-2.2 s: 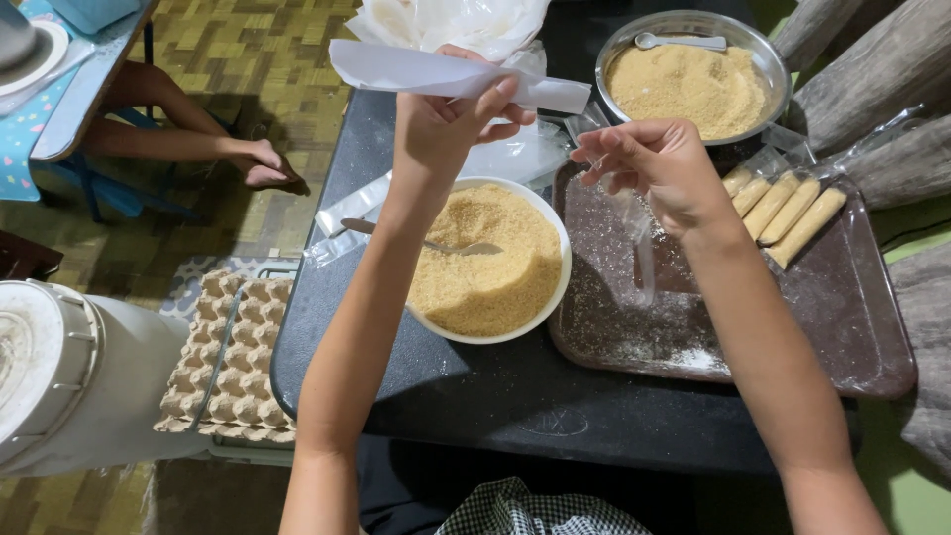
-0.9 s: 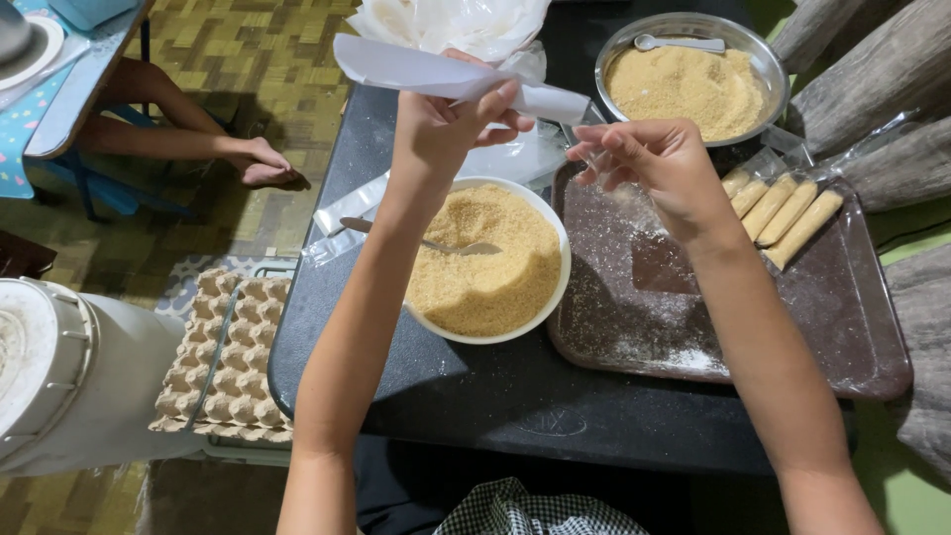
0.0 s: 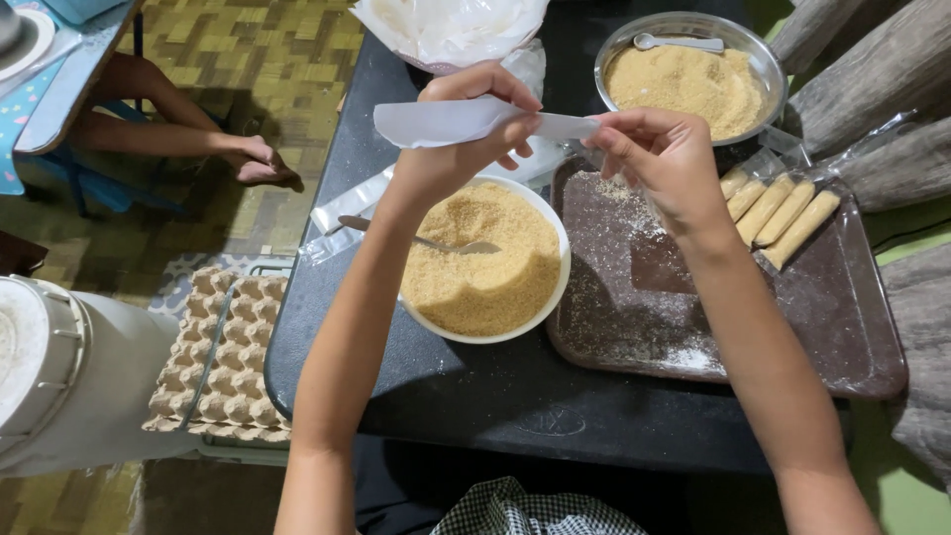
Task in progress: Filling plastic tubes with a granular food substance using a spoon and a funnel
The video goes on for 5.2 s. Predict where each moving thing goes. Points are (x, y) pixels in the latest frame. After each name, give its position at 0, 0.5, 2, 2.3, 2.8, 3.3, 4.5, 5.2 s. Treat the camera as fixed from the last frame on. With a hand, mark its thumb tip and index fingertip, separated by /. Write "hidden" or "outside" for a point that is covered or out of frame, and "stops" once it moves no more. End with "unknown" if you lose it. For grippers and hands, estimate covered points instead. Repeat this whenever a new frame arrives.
white paper funnel: (475, 120) (490, 111) (558, 221) (542, 191) (531, 167) (524, 162) (506, 237) (501, 233)
clear plastic tube: (642, 193) (623, 218) (688, 314) (669, 307) (620, 277) (604, 265) (624, 287) (622, 291)
metal spoon: (425, 242) (425, 242) (425, 242) (416, 240) (454, 216) (420, 218) (433, 204) (403, 193)
left hand: (538, 120)/(533, 114) (556, 154)/(558, 140) (445, 233)/(429, 154) (336, 171)/(339, 161) (410, 145)/(435, 168) (329, 145)/(367, 166) (305, 173)/(348, 177) (257, 167)/(300, 168)
right hand: (593, 138)/(590, 126) (578, 167)/(571, 153) (615, 263)/(593, 260) (604, 221)/(575, 223) (579, 195)/(574, 234) (568, 191)/(576, 234) (545, 244)/(557, 287) (545, 243)/(562, 279)

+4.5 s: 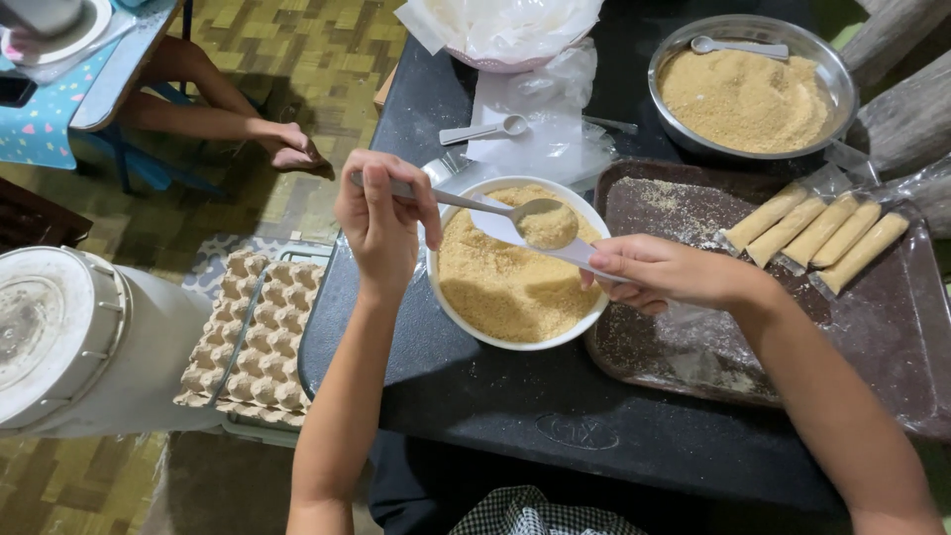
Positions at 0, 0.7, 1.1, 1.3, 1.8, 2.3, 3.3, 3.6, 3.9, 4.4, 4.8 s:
white paper funnel: (553, 244) (548, 240) (558, 215) (587, 159) (591, 155) (593, 152) (798, 78) (912, 150) (895, 87) (593, 168) (562, 184)
clear plastic tube: (676, 305) (674, 309) (662, 299) (663, 276) (664, 283) (656, 278) (668, 264) (718, 263) (744, 264) (722, 294) (718, 301)
metal spoon: (483, 207) (452, 193) (443, 189) (452, 200) (464, 204) (471, 207) (469, 206) (468, 203) (469, 199) (487, 221) (473, 226)
left hand: (360, 169)/(401, 175) (313, 160)/(353, 163) (298, 153)/(333, 157) (317, 148)/(353, 156) (350, 143)/(384, 158) (360, 143)/(392, 159) (371, 146)/(398, 167) (375, 147)/(401, 168) (383, 151)/(409, 169) (443, 179)/(461, 198) (402, 156)/(426, 181)
right hand: (594, 254)/(603, 299) (595, 253)/(609, 291) (608, 233)/(602, 271) (631, 202)/(622, 240) (636, 199)/(625, 236) (631, 209)/(612, 239) (731, 175)/(730, 189) (917, 156)/(898, 150) (849, 173)/(835, 149) (654, 214)/(637, 230) (630, 230)/(615, 247)

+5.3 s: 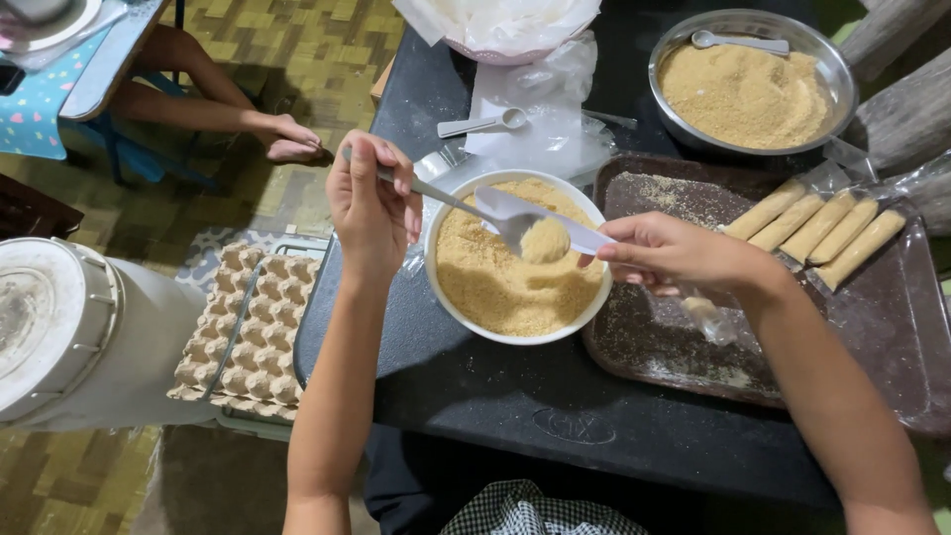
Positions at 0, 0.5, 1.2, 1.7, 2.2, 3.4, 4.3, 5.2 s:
white paper funnel: (547, 223) (549, 228) (550, 225) (594, 144) (601, 127) (651, 99) (908, 66) (564, 178)
clear plastic tube: (713, 315) (710, 319) (706, 316) (662, 289) (666, 289) (670, 281) (729, 267) (697, 299)
metal spoon: (473, 210) (482, 192) (454, 178) (456, 192) (461, 193) (475, 201) (485, 192) (480, 219)
left hand: (352, 143)/(389, 160) (356, 162)/(402, 174) (310, 150)/(348, 155) (312, 145)/(353, 154) (333, 142)/(373, 155) (368, 143)/(400, 161) (410, 156)/(439, 168) (398, 150)/(429, 175)
right hand: (599, 253)/(590, 277) (595, 248)/(585, 278) (600, 243)/(597, 277) (632, 183)/(608, 218) (650, 197)/(620, 211) (678, 200)/(633, 202) (858, 158)/(838, 130) (618, 224)/(622, 254)

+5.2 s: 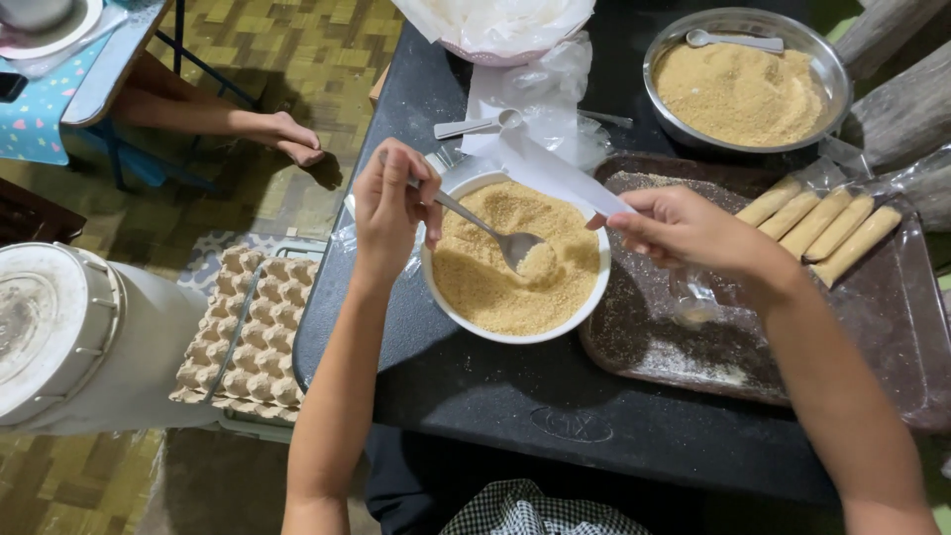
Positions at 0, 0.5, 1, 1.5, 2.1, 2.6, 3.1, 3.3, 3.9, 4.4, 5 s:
white paper funnel: (559, 178) (542, 240) (538, 234) (538, 222) (590, 138) (613, 114) (704, 75) (821, 61) (885, 59) (585, 177) (554, 211)
clear plastic tube: (692, 297) (695, 315) (695, 317) (695, 315) (671, 288) (671, 284) (692, 273) (707, 260) (734, 250) (671, 290) (655, 308)
metal spoon: (475, 220) (464, 212) (472, 199) (450, 182) (414, 166) (432, 173) (456, 186) (457, 186) (482, 202) (481, 225) (469, 230)
left hand: (393, 152)/(424, 176) (334, 149)/(375, 165) (338, 178)/(388, 183) (282, 186)/(333, 181) (263, 162)/(302, 156) (287, 154)/(325, 153) (326, 152)/(365, 160) (333, 151)/(371, 160) (407, 165)/(437, 180) (431, 167)/(450, 192) (365, 144)/(393, 167)
right hand: (613, 223)/(618, 253) (588, 265)/(578, 284) (586, 261)/(580, 287) (591, 252)/(579, 278) (636, 212)/(608, 221) (654, 206)/(618, 206) (715, 188)/(664, 186) (781, 178)/(718, 167) (841, 131)/(782, 119) (646, 225)/(638, 242) (608, 250)/(601, 272)

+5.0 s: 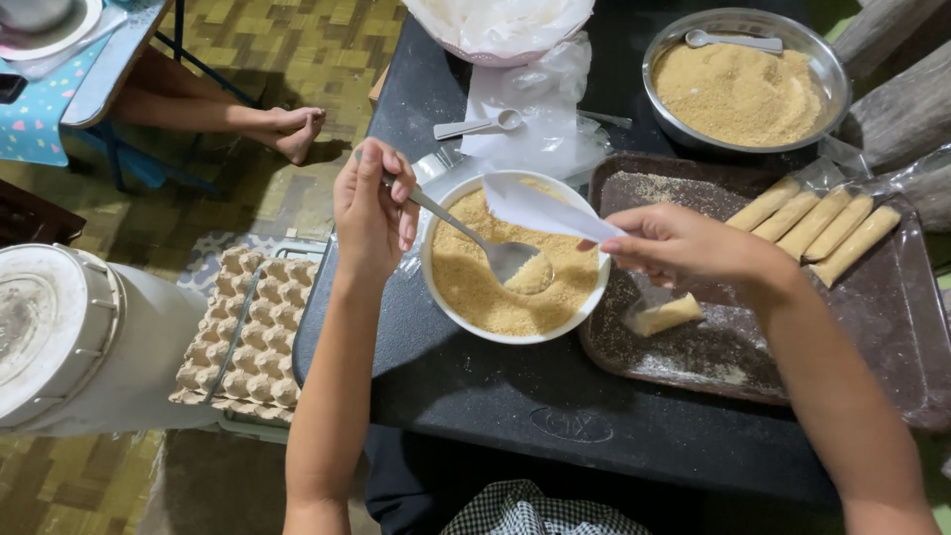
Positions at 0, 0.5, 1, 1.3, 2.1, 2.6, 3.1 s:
white paper funnel: (553, 213) (540, 232) (542, 228) (550, 217) (624, 101) (735, 66) (916, 57)
clear plastic tube: (654, 309) (652, 316) (650, 313) (648, 310) (668, 282) (708, 269) (713, 246)
metal spoon: (468, 232) (470, 197) (469, 191) (453, 183) (461, 196) (474, 198) (474, 200)
left hand: (364, 146)/(393, 169) (336, 161)/(375, 173) (325, 175)/(370, 179) (305, 163)/(343, 168) (338, 152)/(372, 166) (356, 152)/(386, 168) (363, 151)/(394, 168)
right hand: (607, 251)/(600, 273) (588, 264)/(593, 294) (589, 258)/(601, 291) (599, 249)/(609, 278) (670, 191)/(637, 212) (737, 173)/(691, 185) (872, 139)/(792, 133)

